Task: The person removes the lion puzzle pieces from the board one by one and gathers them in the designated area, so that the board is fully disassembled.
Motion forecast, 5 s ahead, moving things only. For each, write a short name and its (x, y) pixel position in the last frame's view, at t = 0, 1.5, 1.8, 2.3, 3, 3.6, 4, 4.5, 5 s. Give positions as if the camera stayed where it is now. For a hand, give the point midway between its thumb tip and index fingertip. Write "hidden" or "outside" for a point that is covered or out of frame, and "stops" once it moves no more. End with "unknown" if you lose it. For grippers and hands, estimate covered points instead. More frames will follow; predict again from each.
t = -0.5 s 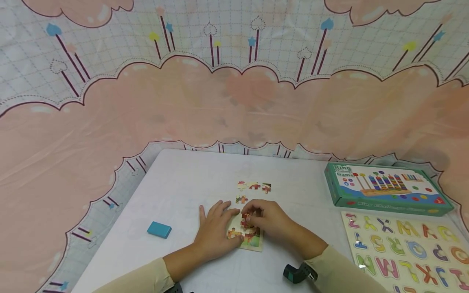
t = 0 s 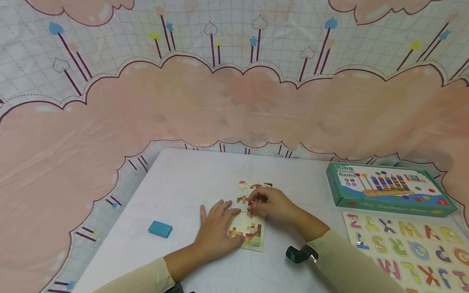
right hand: (246, 204) (246, 196) (248, 195) (250, 212) (248, 227) stops

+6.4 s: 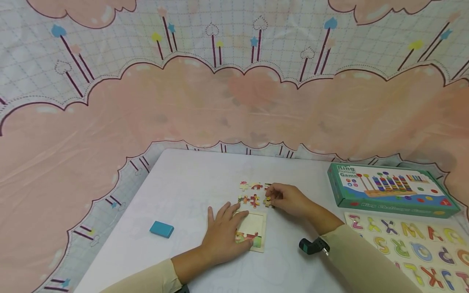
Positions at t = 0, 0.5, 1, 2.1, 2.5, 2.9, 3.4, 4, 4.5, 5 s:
square wooden puzzle board: (248, 230) (248, 231) (245, 230) (221, 222) (218, 215) (221, 207) (223, 197) (223, 192) stops
orange and green corner jigsaw piece: (239, 236) (239, 236) (236, 236) (212, 228) (209, 221) (212, 212) (215, 202) (216, 198) (210, 197) (211, 198)
green and orange edge jigsaw piece: (247, 236) (247, 236) (244, 236) (220, 229) (218, 221) (220, 212) (222, 202) (222, 198) (219, 198) hidden
green and red corner jigsaw piece: (257, 241) (257, 241) (254, 240) (228, 231) (226, 224) (227, 215) (229, 204) (229, 200) (228, 199) hidden
left hand: (245, 225) (246, 225) (242, 225) (218, 217) (215, 210) (216, 202) (217, 193) (218, 188) (206, 189) (203, 191)
right hand: (264, 199) (263, 200) (264, 199) (262, 200) (261, 200) (259, 201) (253, 197) (240, 192) (226, 191) (211, 191)

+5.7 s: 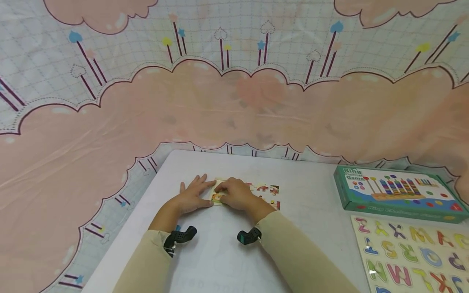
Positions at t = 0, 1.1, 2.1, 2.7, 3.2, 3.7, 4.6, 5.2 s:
orange and green corner jigsaw piece: (217, 198) (217, 197) (218, 196) (216, 195) (216, 195) (217, 195) (240, 199) (245, 211)
right hand: (213, 195) (214, 194) (215, 193) (212, 192) (212, 192) (213, 190) (236, 195) (240, 206)

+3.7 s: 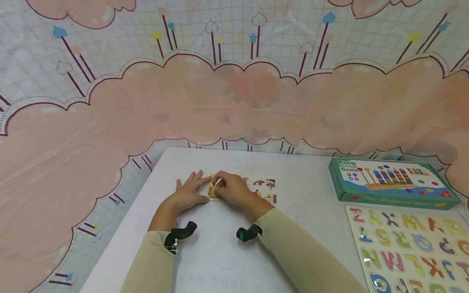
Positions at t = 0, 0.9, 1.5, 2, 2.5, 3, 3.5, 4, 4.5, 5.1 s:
orange and green corner jigsaw piece: (213, 191) (236, 195) (241, 206) (242, 209) stops
right hand: (209, 187) (232, 191) (237, 202) (238, 205) (224, 195) (214, 193) stops

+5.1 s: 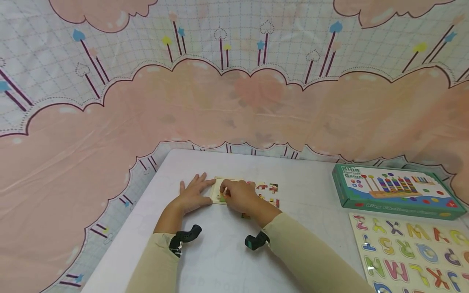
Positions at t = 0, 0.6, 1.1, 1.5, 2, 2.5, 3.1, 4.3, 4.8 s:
green and orange edge jigsaw piece: (222, 196) (222, 194) (232, 193) (239, 195) (254, 209) (258, 214) stops
right hand: (218, 194) (217, 191) (225, 187) (235, 192) (248, 205) (253, 212) (252, 214) (232, 194) (230, 196)

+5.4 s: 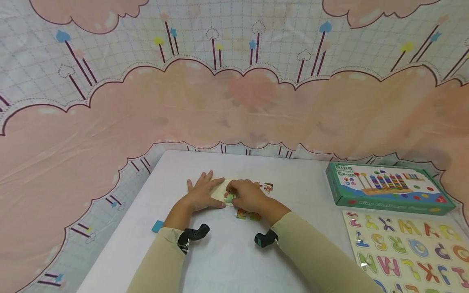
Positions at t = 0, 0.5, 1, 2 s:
green and red corner jigsaw piece: (229, 197) (230, 196) (234, 196) (265, 208)
right hand: (224, 196) (223, 195) (230, 193) (260, 205)

